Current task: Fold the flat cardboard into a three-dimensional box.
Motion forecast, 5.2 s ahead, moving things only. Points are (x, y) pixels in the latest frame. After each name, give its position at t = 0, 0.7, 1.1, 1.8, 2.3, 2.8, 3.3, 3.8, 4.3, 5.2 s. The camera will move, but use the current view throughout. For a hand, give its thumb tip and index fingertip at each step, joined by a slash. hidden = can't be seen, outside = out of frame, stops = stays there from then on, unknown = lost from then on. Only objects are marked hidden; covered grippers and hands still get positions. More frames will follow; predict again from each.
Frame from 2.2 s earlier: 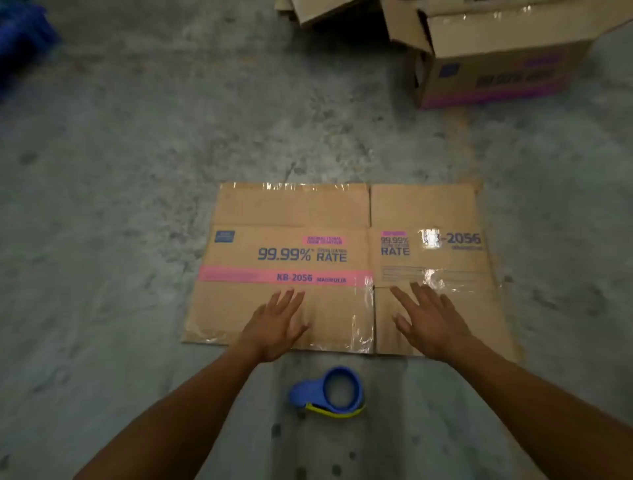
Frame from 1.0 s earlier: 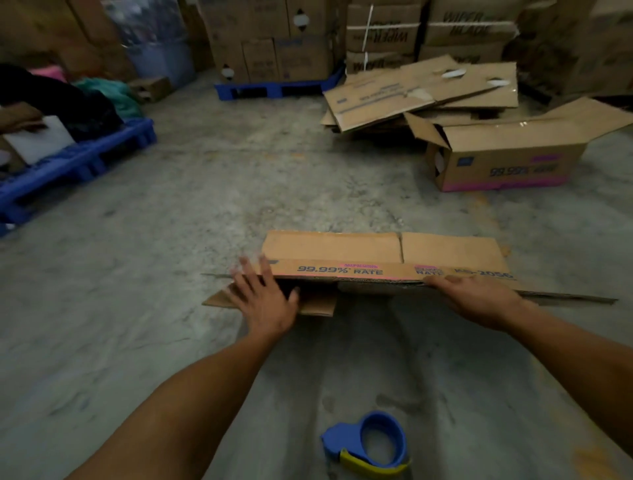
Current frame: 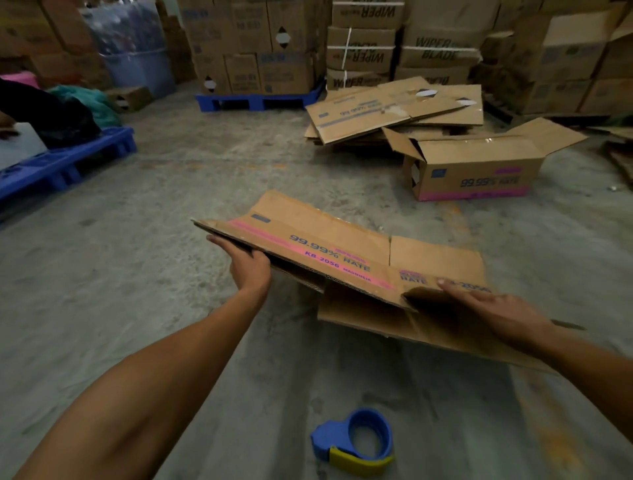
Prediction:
brown cardboard box with pink stripe: (371, 277) (382, 214) (380, 233) (388, 249) (368, 294) (368, 290) (363, 284) (358, 278) (359, 287) (371, 319)
left hand: (254, 253)/(206, 238) (243, 187)/(221, 147) (266, 156)/(268, 117) (317, 165)/(311, 168) (296, 273)/(293, 228) (290, 293)/(279, 254) (286, 302)/(277, 257) (297, 275)/(290, 256) (307, 301)/(290, 265) (364, 327)/(365, 328)
right hand: (462, 312)/(443, 275) (503, 179)/(507, 136) (498, 142)/(491, 139) (480, 164)/(478, 145) (453, 286)/(469, 254) (444, 278)/(459, 239) (445, 284)/(451, 251) (426, 271)/(431, 256) (433, 280)/(441, 262) (392, 281)/(400, 276)

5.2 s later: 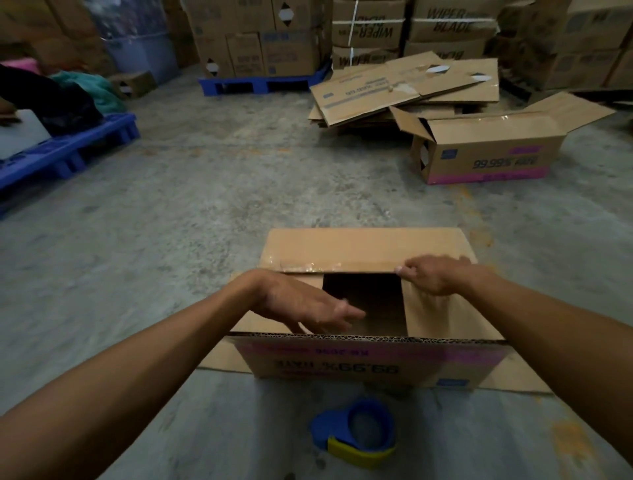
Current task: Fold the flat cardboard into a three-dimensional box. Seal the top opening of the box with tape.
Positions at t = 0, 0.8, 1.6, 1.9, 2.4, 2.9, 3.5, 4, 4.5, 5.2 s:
brown cardboard box with pink stripe: (371, 307) (366, 291) (367, 318) (370, 318) (370, 321) (367, 323) (377, 368) stops
blue and yellow tape dispenser: (354, 432) (354, 432) (354, 432) (340, 436) (348, 454) (389, 330) (416, 307) (427, 264) (429, 263) (415, 277)
left hand: (360, 317)/(364, 316) (305, 273)/(295, 252) (303, 294)/(296, 269) (337, 298)/(330, 272) (341, 307)/(334, 276) (337, 317)/(338, 285) (350, 293)/(358, 307) (371, 238)/(383, 267) (375, 258)/(386, 275) (353, 279)/(361, 280)
right hand: (395, 267)/(405, 262) (405, 279)/(407, 257) (336, 378)/(320, 360) (350, 457)/(321, 418) (335, 457)/(314, 411) (367, 316)/(340, 303) (405, 269)/(381, 263) (421, 230)/(388, 225) (426, 228)/(391, 224) (407, 250)/(379, 241)

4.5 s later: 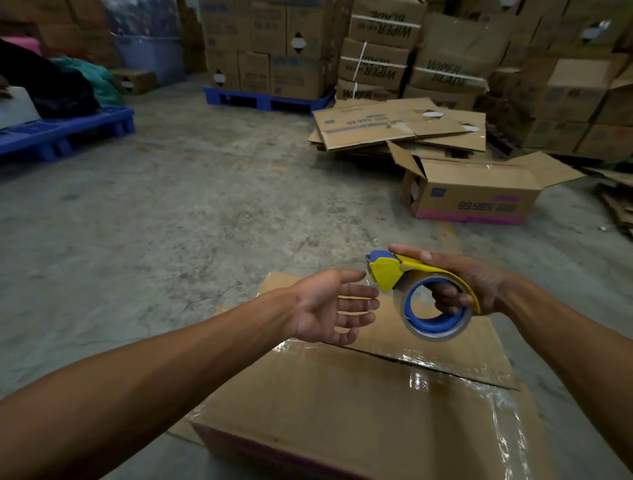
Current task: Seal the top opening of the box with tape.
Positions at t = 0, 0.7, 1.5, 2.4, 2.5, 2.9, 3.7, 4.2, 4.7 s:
blue and yellow tape dispenser: (423, 291) (407, 303) (357, 311) (347, 339) (347, 339) (346, 340) (346, 339) (346, 338) (393, 351)
left hand: (370, 280)/(379, 298) (345, 299)/(354, 300) (255, 276)/(247, 277) (235, 313)/(233, 314) (235, 322)/(237, 322) (210, 311)/(215, 304) (260, 340)/(257, 301) (277, 351)/(277, 315) (315, 356)/(313, 315)
right hand: (425, 256)/(389, 249) (403, 276)/(376, 265) (338, 299)/(322, 281) (320, 329)/(307, 312) (320, 330)/(307, 312) (319, 328)/(306, 315) (319, 329)/(307, 314) (318, 329)/(307, 316) (366, 340)/(352, 326)

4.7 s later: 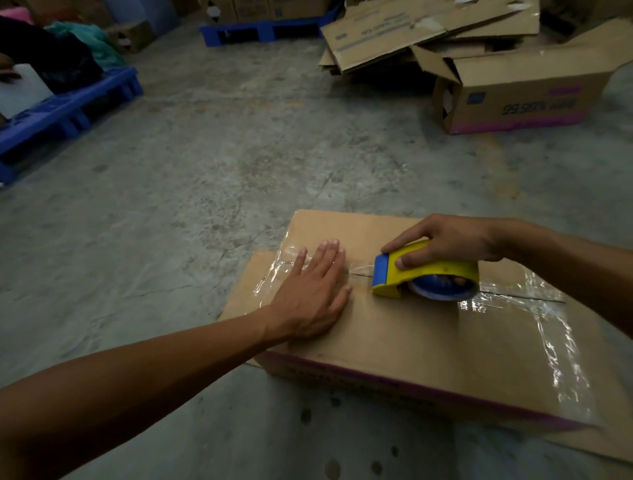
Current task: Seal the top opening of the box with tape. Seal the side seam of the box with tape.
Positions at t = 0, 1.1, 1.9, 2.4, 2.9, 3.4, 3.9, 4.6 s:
blue and yellow tape dispenser: (427, 273) (473, 256) (512, 249) (514, 252) (576, 271) (615, 316) (541, 296) (511, 206)
left hand: (346, 284)/(340, 246) (396, 277)/(400, 241) (372, 252)/(379, 223) (441, 265)/(444, 235) (447, 264)/(450, 234) (512, 282)/(505, 278) (468, 287)/(454, 287) (434, 165)/(451, 218)
right hand: (396, 263)/(381, 251) (441, 247)/(425, 237) (487, 236)/(465, 225) (486, 239)/(467, 226) (543, 258)/(519, 242) (571, 309)/(558, 293) (504, 285)/(491, 270) (517, 171)/(486, 161)

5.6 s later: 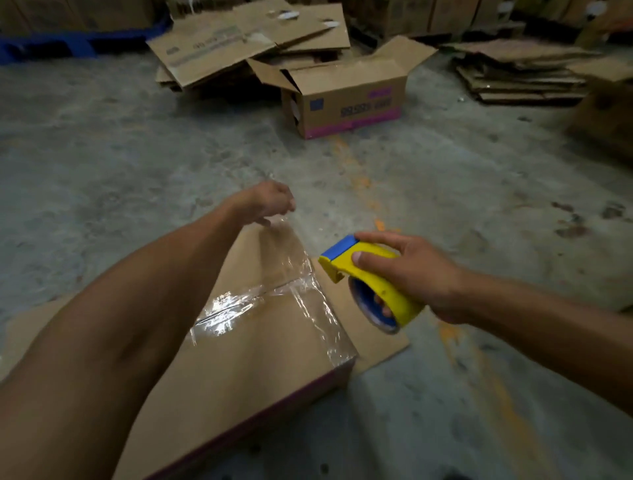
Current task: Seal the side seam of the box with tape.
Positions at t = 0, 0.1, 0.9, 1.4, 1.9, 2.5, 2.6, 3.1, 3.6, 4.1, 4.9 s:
blue and yellow tape dispenser: (374, 282) (352, 284) (314, 278) (314, 281) (302, 247) (314, 282) (320, 290) (347, 332) (339, 274) (363, 285) (374, 320)
left hand: (288, 206)/(295, 208) (287, 203)/(296, 209) (278, 212)/(285, 216) (284, 212)/(283, 223) (276, 209)/(272, 214) (280, 215)/(277, 225) (280, 216)/(277, 225) (299, 253)/(309, 232) (300, 242)/(308, 224) (300, 233)/(307, 216) (300, 233)/(305, 217)
right hand: (353, 256)/(350, 234) (333, 259)/(337, 236) (296, 253)/(302, 231) (286, 255)/(295, 235) (279, 213)/(280, 215) (293, 253)/(302, 240) (301, 261)/(310, 244) (323, 298)/(330, 279) (313, 245)/(320, 238) (338, 257)/(339, 245) (355, 299)/(356, 290)

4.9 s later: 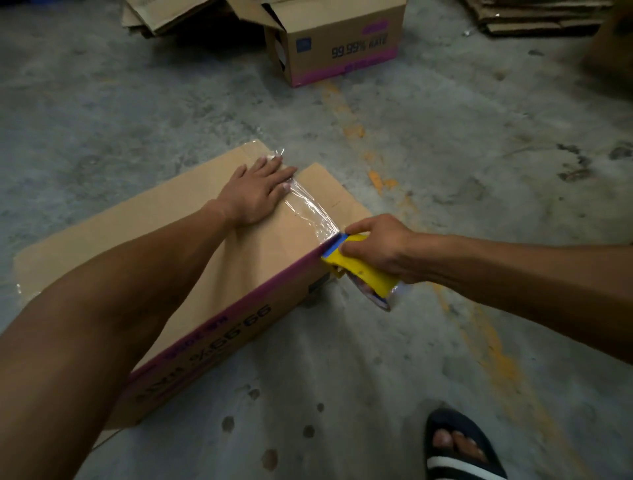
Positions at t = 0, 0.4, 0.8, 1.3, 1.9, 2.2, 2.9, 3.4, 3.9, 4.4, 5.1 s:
brown cardboard box with pink stripe: (188, 272) (188, 272) (188, 272) (188, 272) (188, 272) (188, 272) (188, 272) (188, 272) (188, 272) (129, 276) (236, 235)
blue and yellow tape dispenser: (364, 269) (405, 281) (401, 253) (381, 246) (356, 229) (351, 211) (339, 196) (321, 186) (311, 169) (196, 173) (203, 207)
left hand: (287, 185)/(291, 168) (328, 234)/(329, 218) (345, 231)/(351, 222) (340, 233)/(349, 230) (294, 193)/(295, 193) (306, 206)/(298, 211) (275, 184)/(272, 182) (266, 154)/(257, 163) (242, 167)/(234, 142) (69, 267)/(64, 243) (218, 263)/(202, 234)
right hand: (343, 249)/(345, 240) (376, 258)/(389, 251) (372, 233)/(385, 230) (350, 228)/(366, 224) (333, 211)/(344, 203) (329, 191)/(341, 180) (317, 172)/(327, 157) (305, 165)/(314, 152) (291, 148)/(301, 131) (166, 155)/(171, 122) (171, 195)/(162, 166)

